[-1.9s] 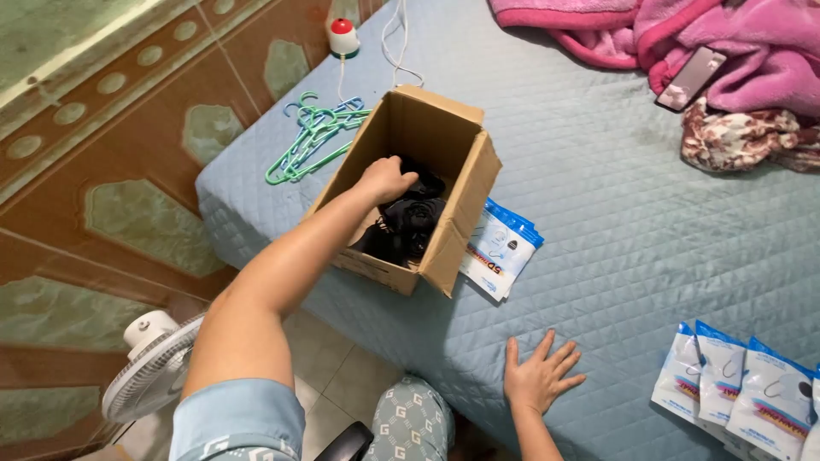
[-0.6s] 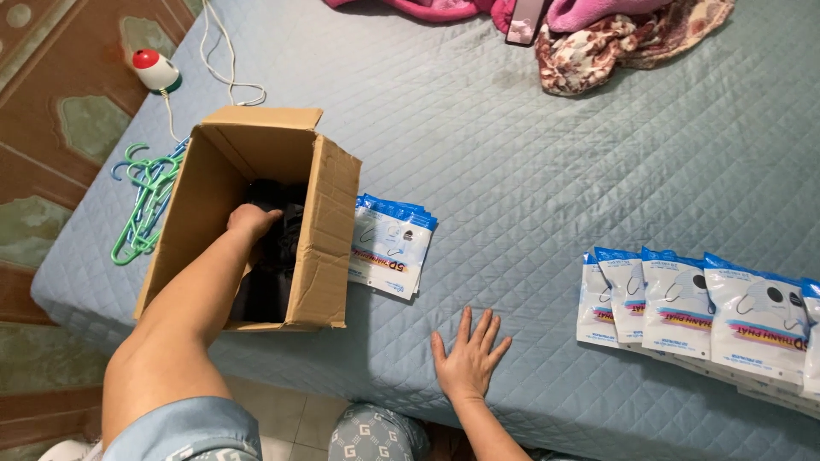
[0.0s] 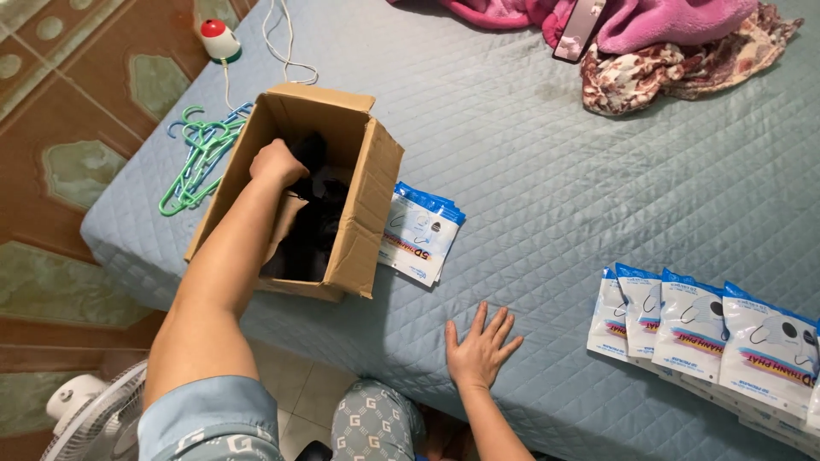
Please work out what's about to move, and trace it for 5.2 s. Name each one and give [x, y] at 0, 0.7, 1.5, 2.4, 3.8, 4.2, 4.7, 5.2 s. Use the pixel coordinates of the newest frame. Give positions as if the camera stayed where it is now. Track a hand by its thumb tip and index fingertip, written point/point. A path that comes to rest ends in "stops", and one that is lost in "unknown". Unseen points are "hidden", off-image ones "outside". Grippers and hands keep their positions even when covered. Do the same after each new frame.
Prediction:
stack of black face masks: [305, 156] [385, 341] [459, 408] [448, 457] [440, 424] [438, 421] [428, 408] [421, 406]
left hand: [307, 174]/[285, 156] [370, 355]/[362, 322] [472, 455]/[424, 366] outside/[435, 441] [428, 438]/[424, 391] [420, 436]/[416, 393] [413, 415]/[408, 381] [407, 413]/[400, 378]
right hand: [451, 323]/[487, 303] [457, 315]/[473, 297] [471, 408]/[471, 375] [480, 454]/[476, 434] [487, 435]/[484, 388] [486, 425]/[490, 394] [491, 447]/[484, 405] [454, 441]/[458, 443]

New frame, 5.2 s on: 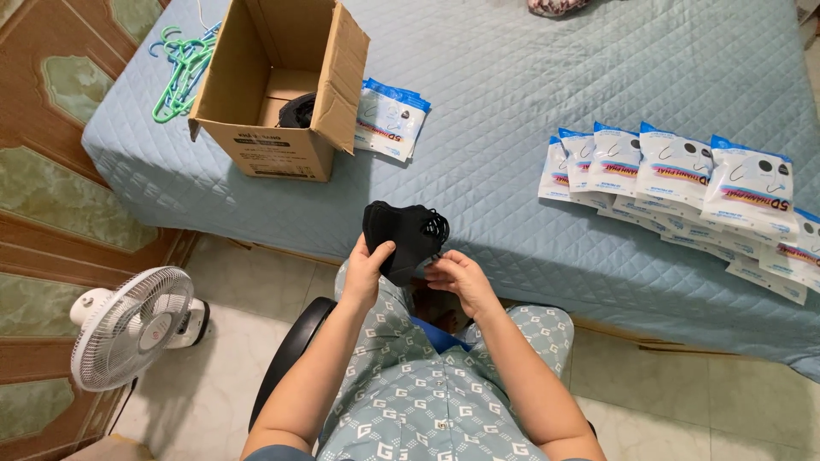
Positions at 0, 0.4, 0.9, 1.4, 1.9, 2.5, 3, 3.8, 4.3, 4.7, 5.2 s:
stack of black face masks: [404, 238] [410, 242] [448, 244] [465, 252] [454, 258] [449, 261] [454, 250] [456, 246] [481, 224] [496, 205] [502, 209]
black face mask: hidden hidden hidden hidden hidden hidden hidden [443, 241] [422, 230] [436, 207] [434, 196]
left hand: [393, 242]/[385, 220] [397, 245]/[391, 225] [442, 276]/[455, 249] [459, 297]/[471, 270] [437, 265]/[430, 242] [432, 263]/[425, 244] [432, 256]/[426, 238] [422, 243]/[423, 239] [399, 237]/[400, 229] [414, 209]/[416, 199] [412, 198]/[411, 186]
right hand: [433, 262]/[437, 264] [464, 246]/[467, 239] [486, 235]/[446, 246] [477, 250]/[458, 244] [464, 256]/[455, 247] [457, 266]/[440, 257] [455, 257]/[444, 250] [456, 255]/[449, 243] [482, 232]/[479, 221] [492, 214]/[493, 203] [497, 215]/[500, 204]

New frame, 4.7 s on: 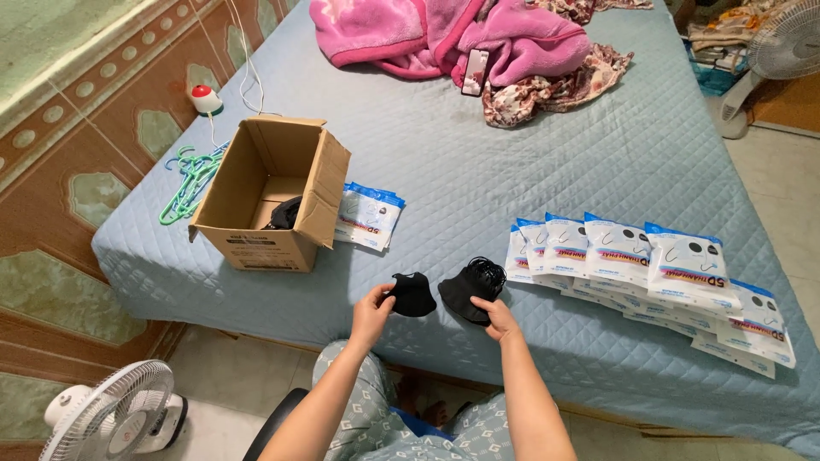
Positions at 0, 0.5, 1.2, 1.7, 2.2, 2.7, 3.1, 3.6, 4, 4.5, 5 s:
left hand: [391, 297]/[393, 287] [392, 286]/[391, 275] [420, 306]/[413, 280] [421, 312]/[414, 281] [422, 312]/[414, 281] [422, 311]/[413, 281] [423, 312]/[414, 282] [424, 312]/[411, 275] [424, 312]/[411, 277] [431, 315]/[419, 275] [452, 308]/[441, 286]

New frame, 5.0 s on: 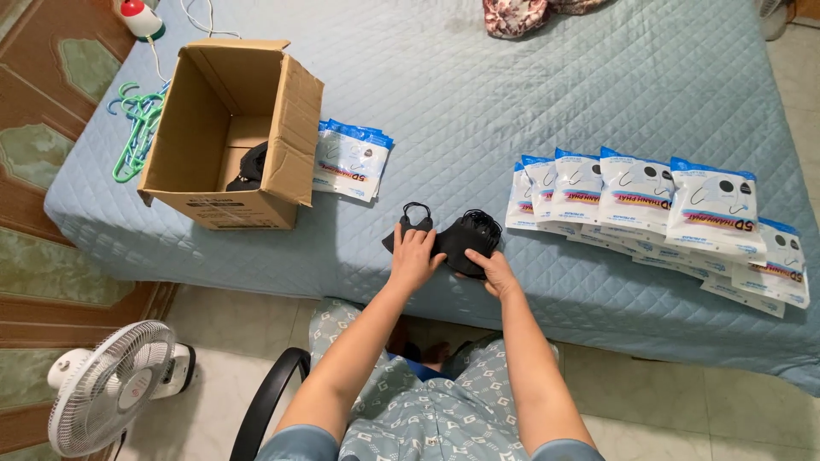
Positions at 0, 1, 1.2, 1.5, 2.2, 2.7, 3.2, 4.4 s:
left hand: [445, 254]/[433, 232] [386, 233]/[387, 225] [390, 238]/[390, 229] [391, 236]/[392, 226] [412, 262]/[407, 227] [416, 256]/[411, 232] stops

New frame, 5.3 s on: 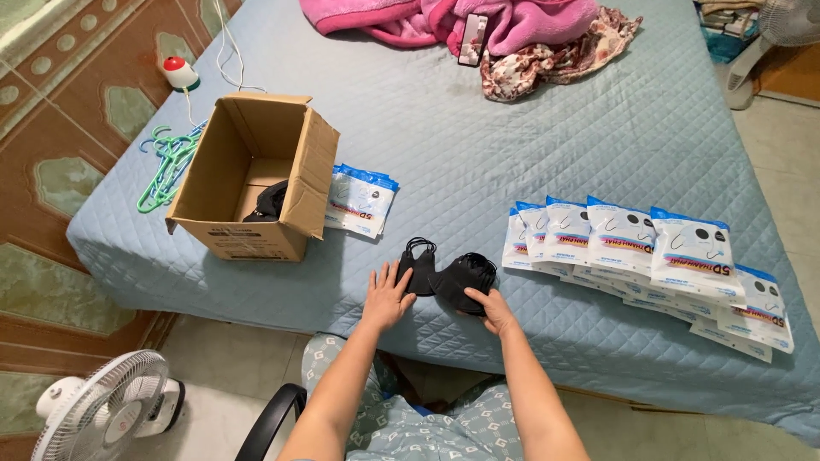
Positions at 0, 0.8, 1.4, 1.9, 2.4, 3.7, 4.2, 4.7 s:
black face mask: hidden hidden hidden hidden [420, 240] [415, 274] stops
left hand: [417, 292]/[412, 269] [440, 287]/[429, 271] [443, 290]/[433, 272] [431, 287]/[434, 281] [397, 253]/[397, 246] [406, 277]/[402, 268] [398, 275]/[393, 264] [398, 278]/[395, 267]

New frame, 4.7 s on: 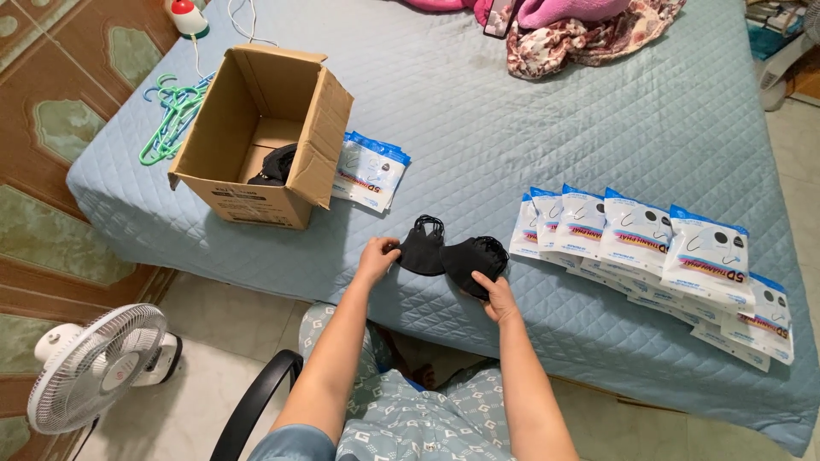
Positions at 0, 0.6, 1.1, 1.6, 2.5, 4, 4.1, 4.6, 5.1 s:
left hand: [400, 251]/[398, 241] [400, 250]/[397, 239] [399, 248]/[396, 237] [443, 263]/[436, 245] [399, 241]/[399, 234] [420, 277]/[408, 236] stops

